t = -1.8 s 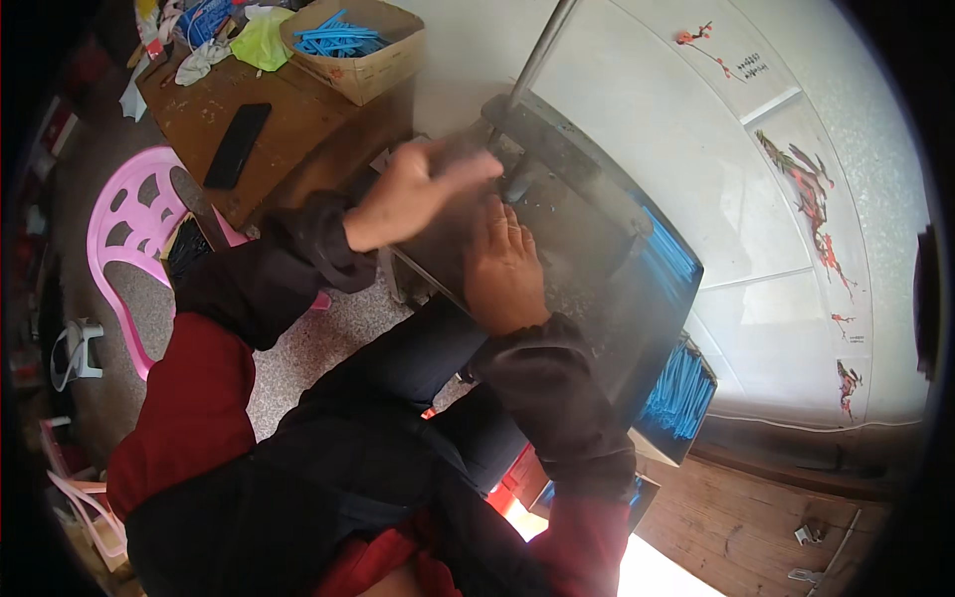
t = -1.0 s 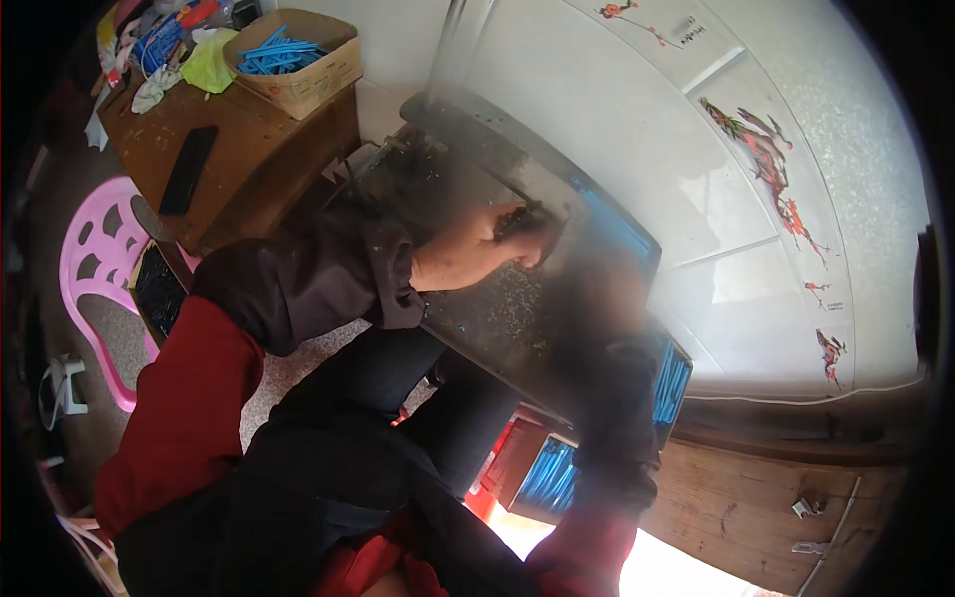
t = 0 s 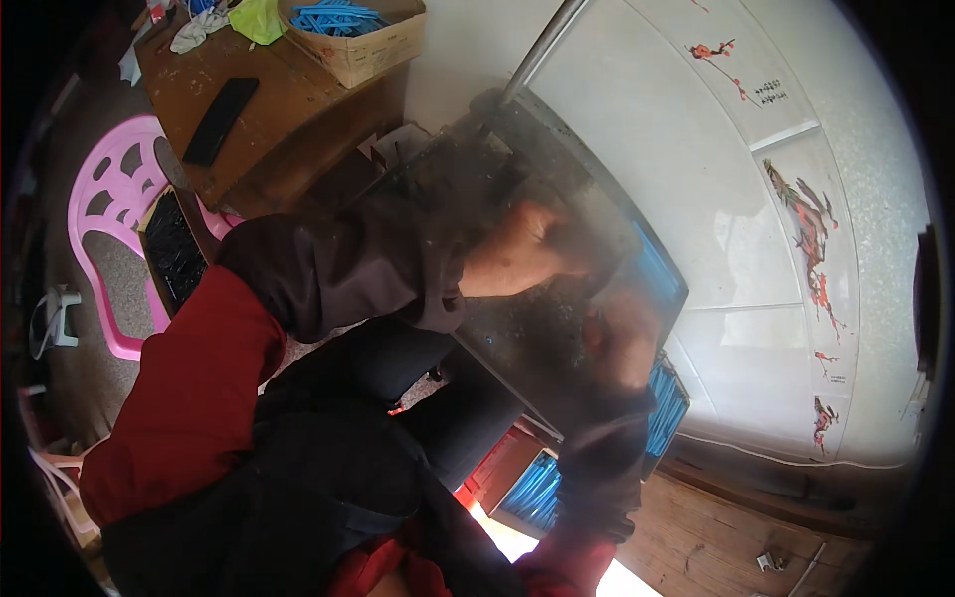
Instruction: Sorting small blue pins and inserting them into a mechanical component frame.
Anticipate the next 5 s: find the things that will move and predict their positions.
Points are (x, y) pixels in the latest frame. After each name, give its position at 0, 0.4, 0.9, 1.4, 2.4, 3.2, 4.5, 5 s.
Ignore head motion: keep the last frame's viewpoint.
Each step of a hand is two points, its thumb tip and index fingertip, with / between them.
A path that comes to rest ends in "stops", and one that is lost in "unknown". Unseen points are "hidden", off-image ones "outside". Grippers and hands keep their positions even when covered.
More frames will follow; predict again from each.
blue plastic stick: hidden hidden hidden (588, 333) (560, 376) stops
left hand: (587, 268)/(594, 247) (592, 268)/(599, 240) (584, 278)/(587, 268) (583, 265)/(585, 260) (585, 273)/(586, 272) (581, 264)/(587, 259) (594, 266)/(596, 264) (597, 266)/(600, 260)
right hand: (616, 290)/(601, 297) (615, 288)/(613, 294) (619, 306)/(619, 292) (612, 291)/(610, 294) (622, 284)/(629, 276) (614, 290)/(615, 294) (619, 291)/(623, 290) (616, 287)/(614, 290)

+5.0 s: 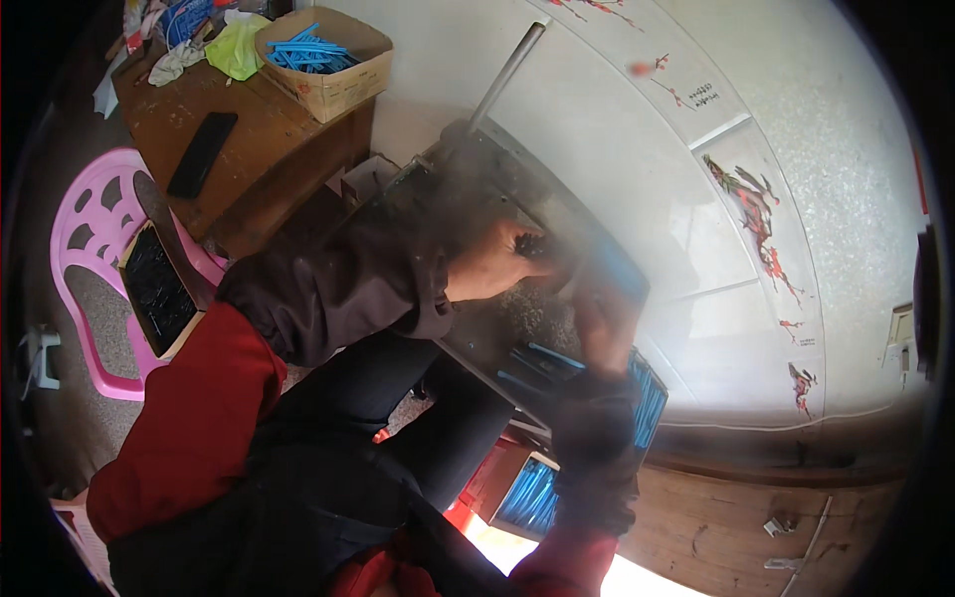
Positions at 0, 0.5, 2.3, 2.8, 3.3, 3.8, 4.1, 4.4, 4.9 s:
blue plastic stick: hidden hidden hidden hidden hidden (426, 164) (277, 102) (255, 179) (255, 179)
left hand: (560, 268)/(562, 263) (548, 268)/(553, 262) (556, 273)/(559, 269) (551, 272)/(557, 262) (556, 265)/(564, 257) (562, 266)/(559, 269) (542, 259)/(549, 250) (556, 262)/(556, 266) unknown
right hand: (579, 285)/(578, 289) (573, 312)/(576, 303) (582, 304)/(587, 293) (579, 285)/(581, 290) (575, 328)/(577, 312) (459, 187)/(447, 165) (619, 177)/(616, 167) (578, 330)/(578, 328) (588, 293)/(593, 290)

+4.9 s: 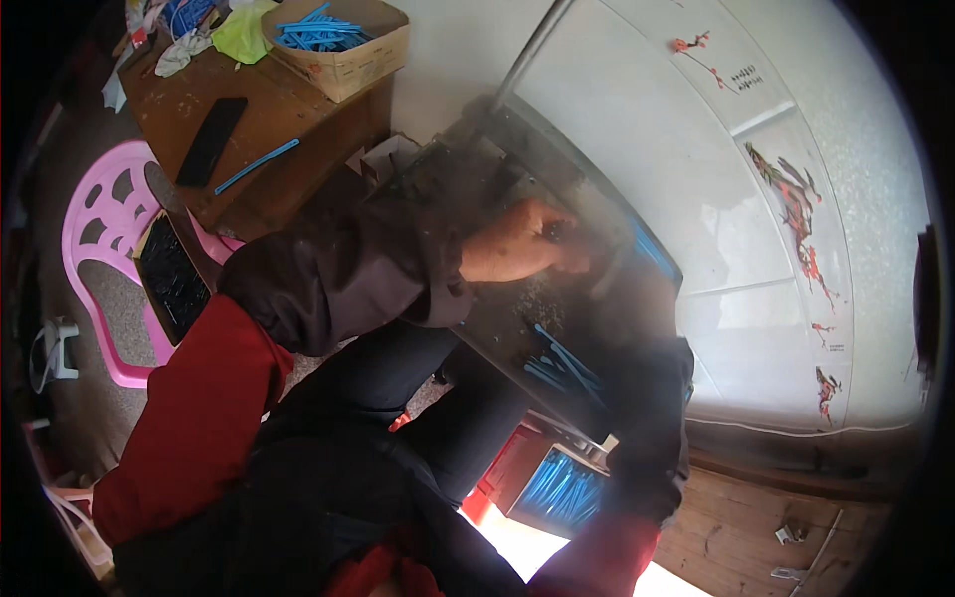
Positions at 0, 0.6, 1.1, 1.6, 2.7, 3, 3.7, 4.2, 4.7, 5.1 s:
right hand: (618, 279)/(624, 276) (603, 278)/(593, 284) (614, 278)/(615, 274) (618, 286)/(622, 274) (630, 275)/(633, 268) (599, 276)/(598, 280) (629, 261)/(627, 247) (613, 271)/(615, 277) (586, 345)/(585, 339) (619, 275)/(622, 265)

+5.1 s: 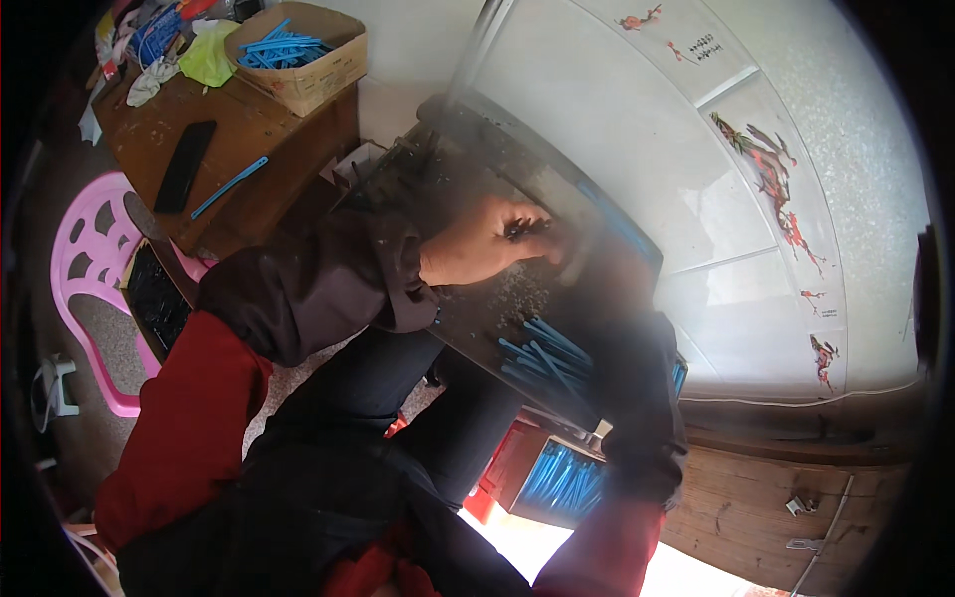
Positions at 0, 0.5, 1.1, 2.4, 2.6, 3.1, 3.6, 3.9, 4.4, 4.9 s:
right hand: (596, 262)/(598, 252) (580, 260)/(584, 267) (598, 256)/(598, 247) (588, 267)/(585, 257) (576, 276)/(572, 279) (595, 291)/(595, 285) (599, 257)/(598, 246) (593, 260)/(592, 249) (590, 258)/(582, 260) (591, 287)/(592, 279)

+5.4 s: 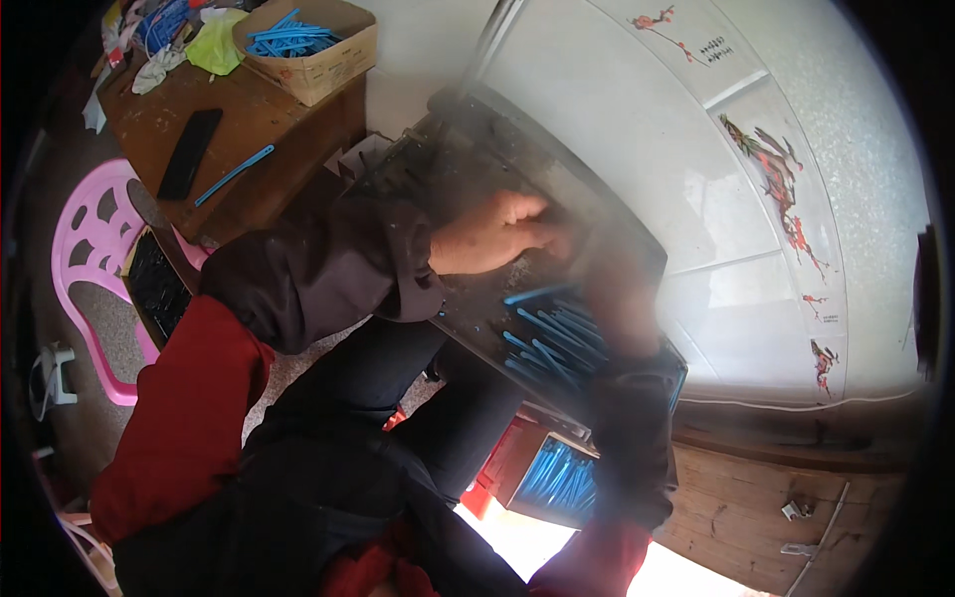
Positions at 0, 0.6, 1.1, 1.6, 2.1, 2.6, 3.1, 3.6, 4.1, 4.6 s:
bunch of blue plastic sticks: hidden hidden hidden hidden hidden (540, 460) (557, 467) (724, 367) (685, 316) (627, 250)
left hand: (563, 234)/(570, 235) (552, 235)/(559, 229) (560, 238)/(569, 228) (558, 237)/(562, 241) (532, 214)/(534, 223) (489, 210)/(523, 205) (504, 218)/(533, 216) (552, 241)/(538, 249) (562, 328)/(552, 307) (524, 250)/(535, 235)
right hand: (590, 282)/(593, 271) (547, 296)/(541, 273) (592, 262)/(592, 261) (624, 296)/(622, 292) (676, 386)/(674, 385) (508, 465)/(555, 467) (535, 476)/(559, 472) (689, 369)/(721, 335) (603, 258)/(610, 208) (603, 281)/(610, 279)

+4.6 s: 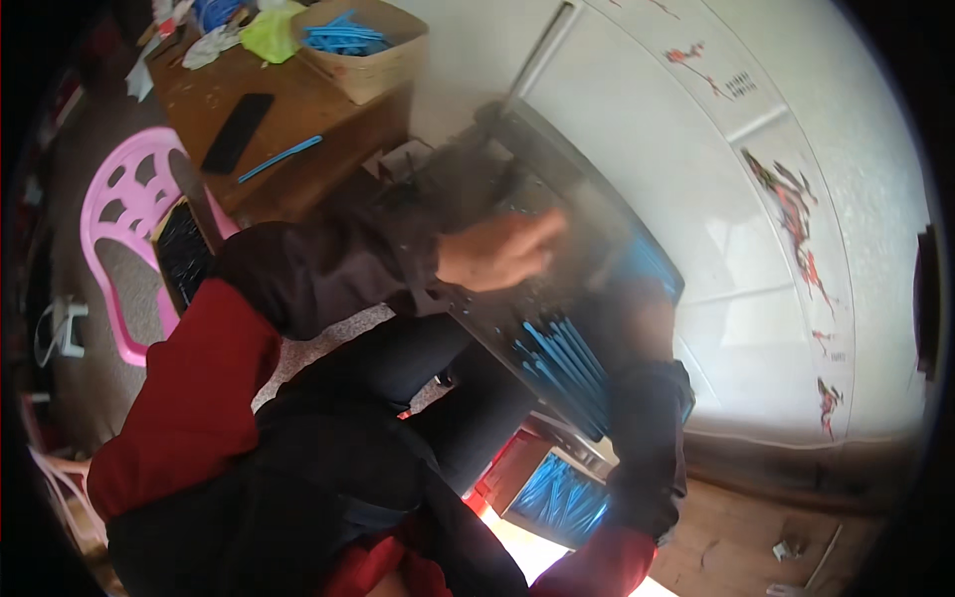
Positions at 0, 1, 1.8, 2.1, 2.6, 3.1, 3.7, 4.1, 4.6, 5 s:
blue plastic stick: (279, 158) (279, 158) (279, 158) (279, 158) (279, 158) (279, 158) (279, 158) (283, 159) (500, 280) hidden
left hand: (545, 259)/(556, 246) (582, 252)/(588, 253) (579, 256)/(582, 259) (585, 265)/(591, 262) (579, 255)/(581, 254) (575, 261)/(579, 249) (454, 272)/(474, 206) (318, 154)/(302, 121) (463, 275)/(453, 267) (508, 312)/(558, 259)
right hand: (618, 298)/(625, 296) (617, 293)/(614, 294) (607, 278)/(610, 280) (615, 309)/(618, 303) (616, 299)/(621, 294) (607, 280)/(610, 281) (584, 351)/(587, 336) (585, 357)/(585, 348) (537, 352)/(539, 315) (638, 351)/(639, 344)

